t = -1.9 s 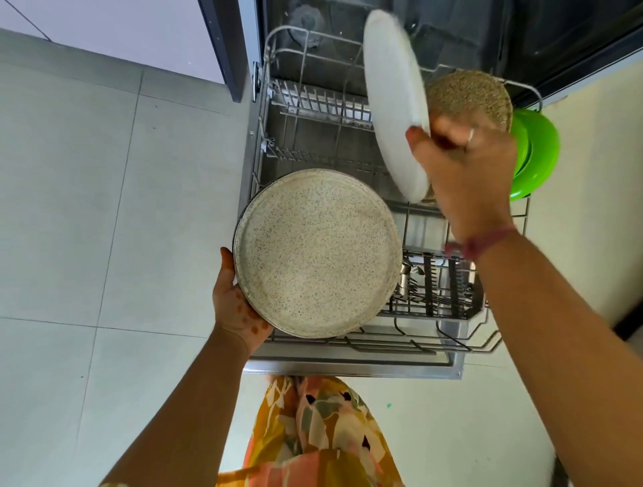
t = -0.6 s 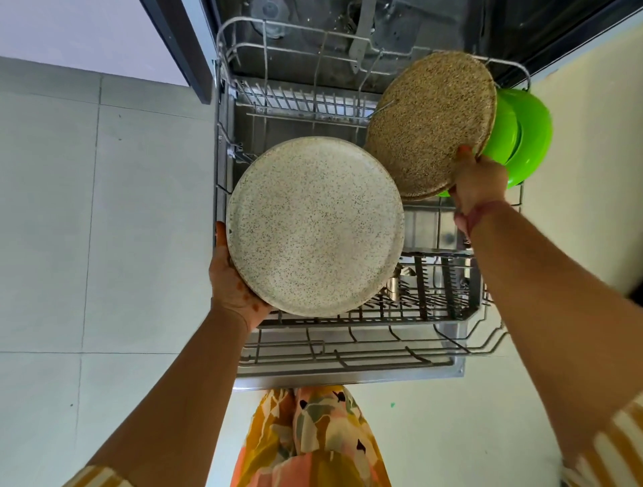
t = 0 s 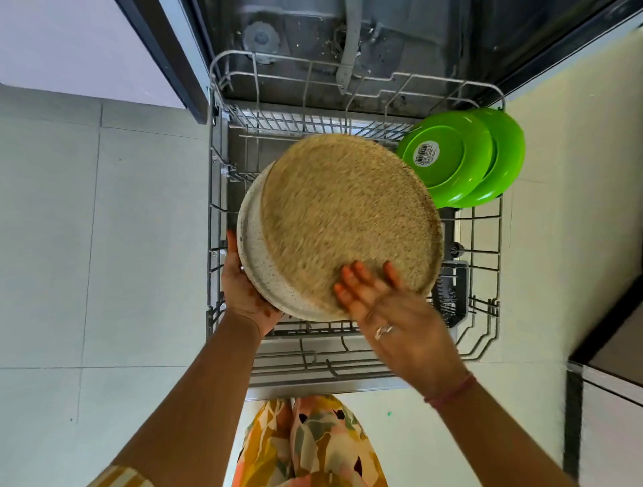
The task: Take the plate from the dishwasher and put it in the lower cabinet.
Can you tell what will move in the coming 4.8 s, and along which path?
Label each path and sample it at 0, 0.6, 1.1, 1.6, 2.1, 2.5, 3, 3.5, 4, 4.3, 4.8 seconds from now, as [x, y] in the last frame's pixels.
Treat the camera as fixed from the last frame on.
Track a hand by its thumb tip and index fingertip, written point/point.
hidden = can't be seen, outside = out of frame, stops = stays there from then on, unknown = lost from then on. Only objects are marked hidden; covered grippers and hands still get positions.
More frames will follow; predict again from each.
brown speckled plate: [352, 223] [342, 235] [339, 239] [349, 235] [364, 231] [369, 234] [358, 236] [354, 241] [347, 247] [352, 251] [346, 306]
green leaf-pattern plate: [444, 159] [444, 159] [448, 161] [480, 158] [374, 240] [374, 237] [362, 239] [358, 245] [319, 306] hidden hidden
green leaf-pattern plate: [497, 158] [497, 158] [497, 158] [497, 158] [497, 158] [497, 158] [477, 158] [514, 141] [372, 235] [370, 266] [347, 317]
left hand: [236, 234]/[279, 225] [253, 232]/[298, 225] [258, 232]/[293, 228] [267, 229]/[307, 223] [283, 224]/[327, 216] [287, 222]/[331, 216] [282, 225]/[324, 219] [274, 229]/[320, 224] [264, 233]/[303, 222] [255, 245]/[303, 235] [209, 286]/[274, 275]
right hand: [356, 302]/[337, 275] [348, 305]/[342, 269] [467, 182]/[459, 186] [477, 212]/[489, 209] [363, 309]/[358, 308] [466, 222]/[468, 215] [485, 178]/[488, 180] [533, 163]/[533, 155] [387, 310]/[380, 303] [385, 347]/[369, 330] [511, 281]/[500, 260]

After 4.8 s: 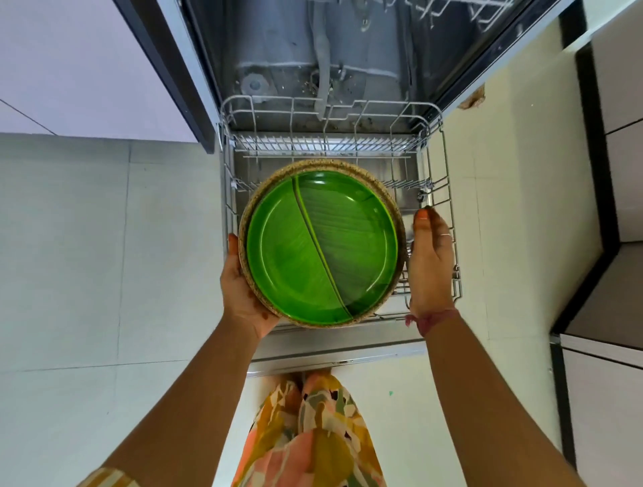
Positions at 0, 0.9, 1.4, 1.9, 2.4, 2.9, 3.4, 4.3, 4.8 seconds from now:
brown speckled plate: [323, 243] outside hidden hidden hidden hidden hidden hidden hidden
pink cabinet door with black handle: [90, 70] [90, 70] [90, 70] [90, 70] [90, 70] [90, 70] [90, 70] outside [120, 30]
left hand: [235, 240]/[276, 231] outside unknown
right hand: [420, 214]/[416, 206] outside unknown

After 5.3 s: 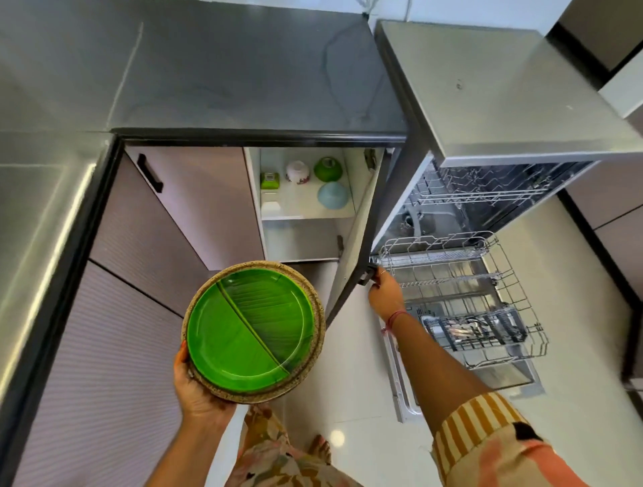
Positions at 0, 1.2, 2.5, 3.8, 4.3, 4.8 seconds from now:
brown speckled plate: [254, 332] [274, 289] [299, 249] [294, 243] stops
green leaf-pattern plate: [251, 329] [272, 286] [298, 246] [292, 238] stops
pink cabinet door with black handle: [357, 241] [392, 241] stops
left hand: [193, 340]/[214, 326] [218, 285]/[239, 280] [279, 242]/[284, 246] [275, 251]/[273, 243] [281, 246]/[276, 249] [285, 249]/[279, 253]
right hand: [382, 291]/[372, 269] [408, 303]/[421, 298] [324, 241]/[318, 247] [316, 239]/[319, 238] [312, 243]/[313, 240] [310, 248]/[309, 246]

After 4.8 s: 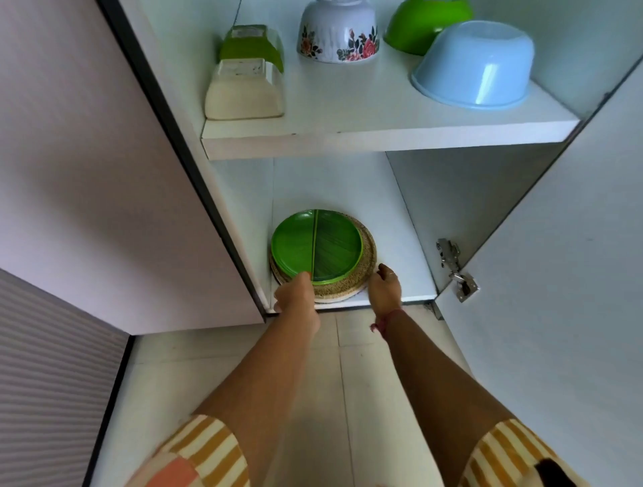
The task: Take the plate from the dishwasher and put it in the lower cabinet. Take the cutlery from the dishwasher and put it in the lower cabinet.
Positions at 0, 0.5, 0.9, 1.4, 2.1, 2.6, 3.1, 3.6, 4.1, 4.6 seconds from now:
left hand: [309, 279]/[296, 289] [297, 270]/[288, 287] unknown
right hand: [369, 275]/[365, 270] [414, 280]/[402, 268] unknown

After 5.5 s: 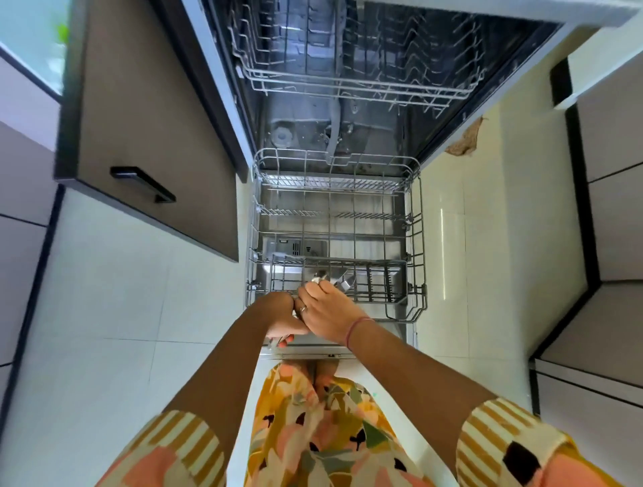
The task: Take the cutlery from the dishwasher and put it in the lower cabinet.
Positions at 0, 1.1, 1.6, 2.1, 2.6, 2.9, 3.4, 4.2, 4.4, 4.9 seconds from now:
bunch of steel cutlery: [323, 288] [102, 314] outside outside outside [94, 118] [158, 140] [150, 126] stops
steel table knife: hidden hidden hidden outside outside [74, 112] [174, 141] [182, 134] [183, 135] [125, 127]
left hand: [303, 329]/[293, 337] [101, 372]/[107, 372] outside outside outside [97, 143]/[103, 151] [168, 153]/[173, 154] [159, 134]/[166, 137] [155, 134]/[160, 136] [158, 139]/[160, 139]
right hand: [305, 313]/[316, 315] [69, 358]/[72, 378] outside outside [8, 137]/outside [127, 141]/[117, 141] [203, 157]/[198, 155] [204, 142]/[207, 144] [205, 142]/[208, 143] [153, 130]/[155, 137]

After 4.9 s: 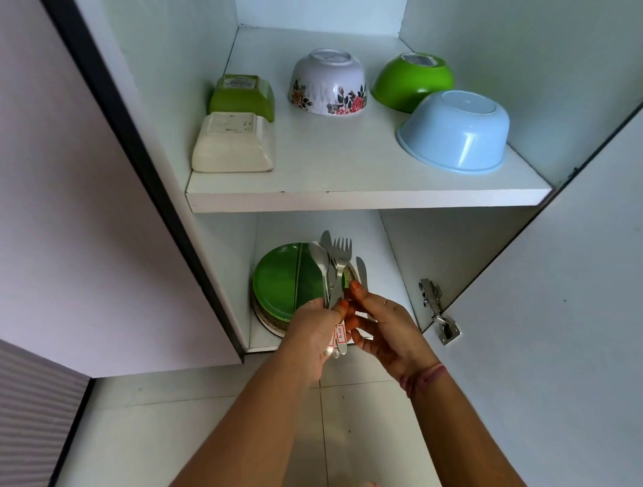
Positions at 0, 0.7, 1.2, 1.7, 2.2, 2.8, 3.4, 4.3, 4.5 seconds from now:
bunch of steel cutlery: [334, 276] [332, 283] [331, 281] [324, 279] [324, 271] [327, 272] [291, 268] [315, 271] [325, 268]
steel table knife: hidden hidden hidden hidden [329, 286] [345, 288] [387, 313] [363, 292] [362, 284]
left hand: [348, 304]/[353, 304] [346, 312]/[348, 310] [342, 308]/[343, 306] [333, 308]/[335, 305] [335, 299]/[342, 296] [337, 298]/[337, 295] [297, 294]/[299, 289] [323, 298]/[324, 291] [331, 294]/[339, 290]
right hand: [352, 287]/[341, 302] [374, 293]/[367, 294] [379, 292]/[382, 292] [378, 288]/[385, 287] [345, 336]/[342, 328] [376, 333]/[367, 324] [401, 363]/[393, 357] [375, 317]/[378, 315] [363, 311]/[360, 315]

